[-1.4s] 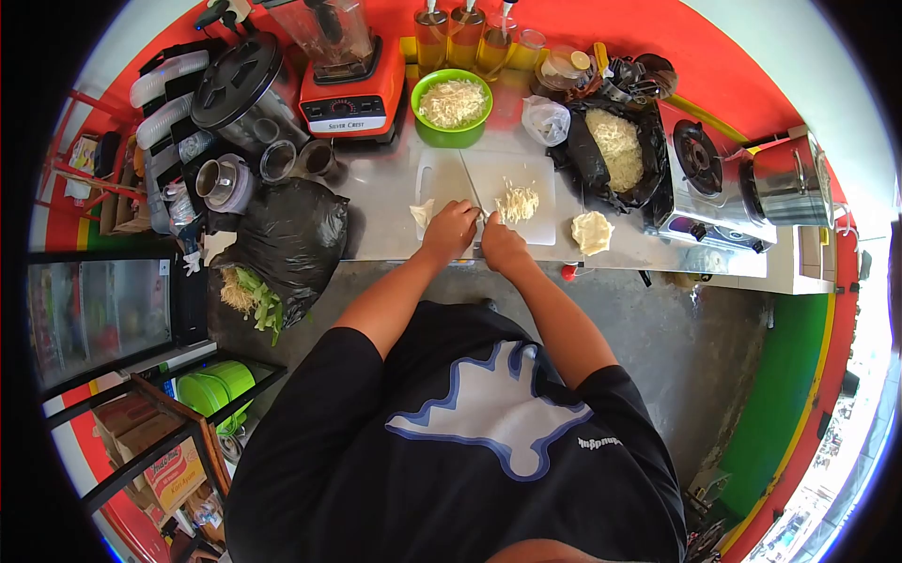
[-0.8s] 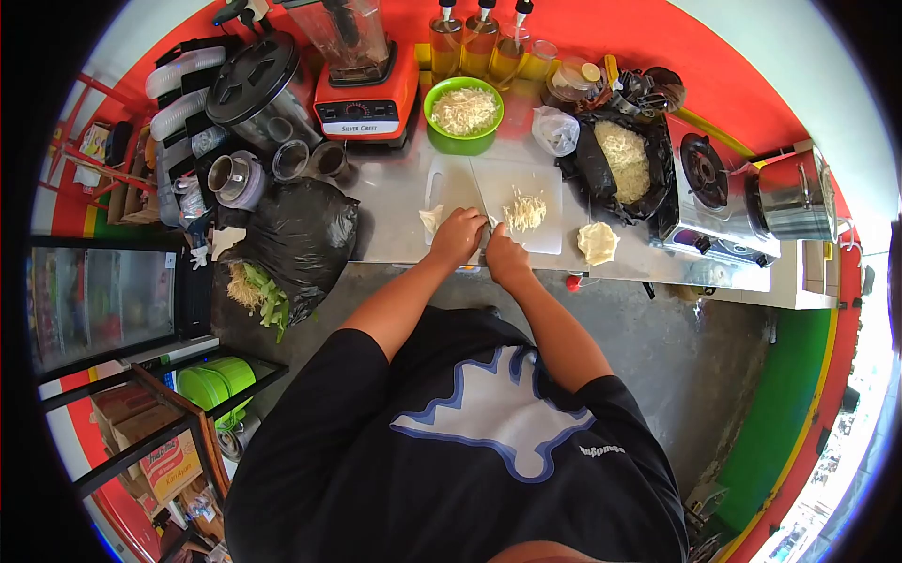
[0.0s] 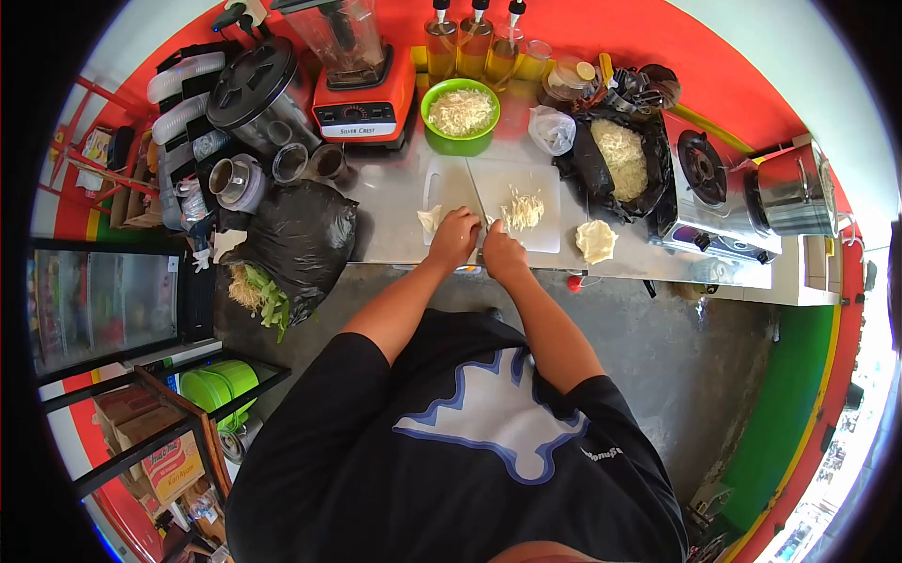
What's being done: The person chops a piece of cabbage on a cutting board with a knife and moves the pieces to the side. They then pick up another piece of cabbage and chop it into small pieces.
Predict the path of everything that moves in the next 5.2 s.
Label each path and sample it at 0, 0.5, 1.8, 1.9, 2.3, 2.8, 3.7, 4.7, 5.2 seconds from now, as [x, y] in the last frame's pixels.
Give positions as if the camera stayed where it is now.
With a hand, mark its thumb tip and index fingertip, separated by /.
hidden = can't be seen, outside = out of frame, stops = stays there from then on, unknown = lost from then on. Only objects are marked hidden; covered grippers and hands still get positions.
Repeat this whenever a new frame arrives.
left hand: [478, 224]/[478, 222] [473, 225]/[476, 225] [472, 219]/[474, 221] [472, 219]/[473, 221] [472, 221]/[473, 220] [473, 219]/[473, 219] [468, 223]/[469, 224] [466, 224]/[465, 224] [455, 224]/[457, 218]
right hand: [492, 243]/[499, 231] [492, 243]/[500, 231] [488, 249]/[495, 238] [486, 251]/[494, 240] [485, 254]/[493, 241] [485, 251]/[495, 238] [483, 251]/[491, 240] [479, 258]/[487, 244] [476, 250]/[488, 237]

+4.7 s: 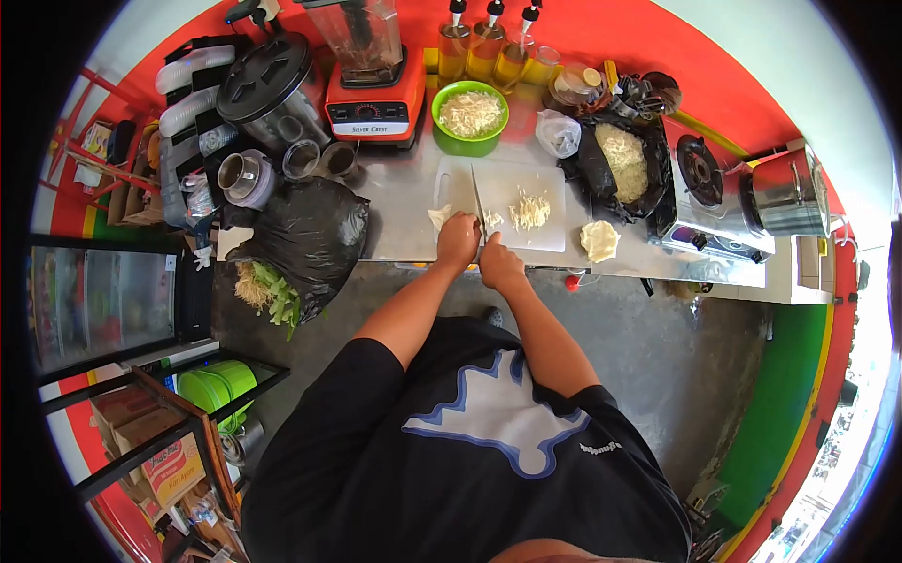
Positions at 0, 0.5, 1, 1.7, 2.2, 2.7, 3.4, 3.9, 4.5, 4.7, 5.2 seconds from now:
kitchen knife: [479, 208] [483, 206] [504, 209] [493, 208] [490, 214] [487, 204] [510, 212] [498, 215] stops
pale cabbage wedge: [440, 215] [440, 215] [449, 216] [484, 215] [489, 213] [473, 218] [486, 222] stops
left hand: [476, 223]/[475, 223] [466, 223]/[468, 217] [449, 223]/[447, 208] [487, 216]/[487, 210] [483, 214]/[486, 212] [468, 218]/[470, 214] [491, 221]/[491, 216] [491, 220]/[492, 221] [486, 217]/[487, 216] stops
right hand: [488, 256]/[496, 242] [486, 248]/[497, 235] [508, 261]/[517, 250] [498, 251]/[508, 241] [502, 254]/[508, 246] [497, 245]/[505, 235] [515, 257]/[525, 245] [512, 261]/[518, 249] [508, 257]/[514, 246] stops

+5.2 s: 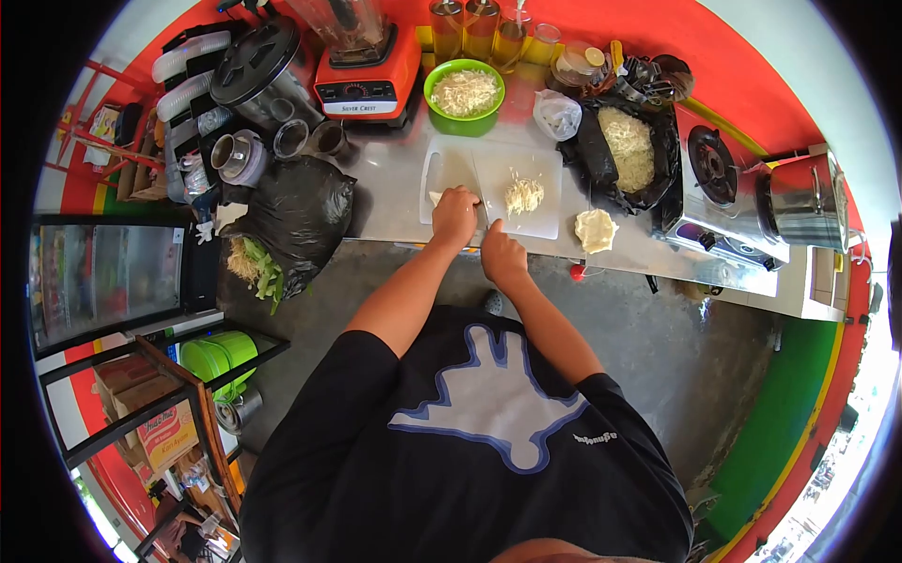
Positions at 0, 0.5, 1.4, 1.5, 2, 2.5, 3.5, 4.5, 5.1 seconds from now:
right hand: [491, 241]/[500, 233] [489, 233]/[497, 224] [487, 227]/[495, 217] [486, 233]/[494, 223] [488, 237]/[495, 230] [483, 236]/[488, 230] [480, 238]/[489, 226] [472, 241]/[485, 226] [473, 233]/[484, 219]

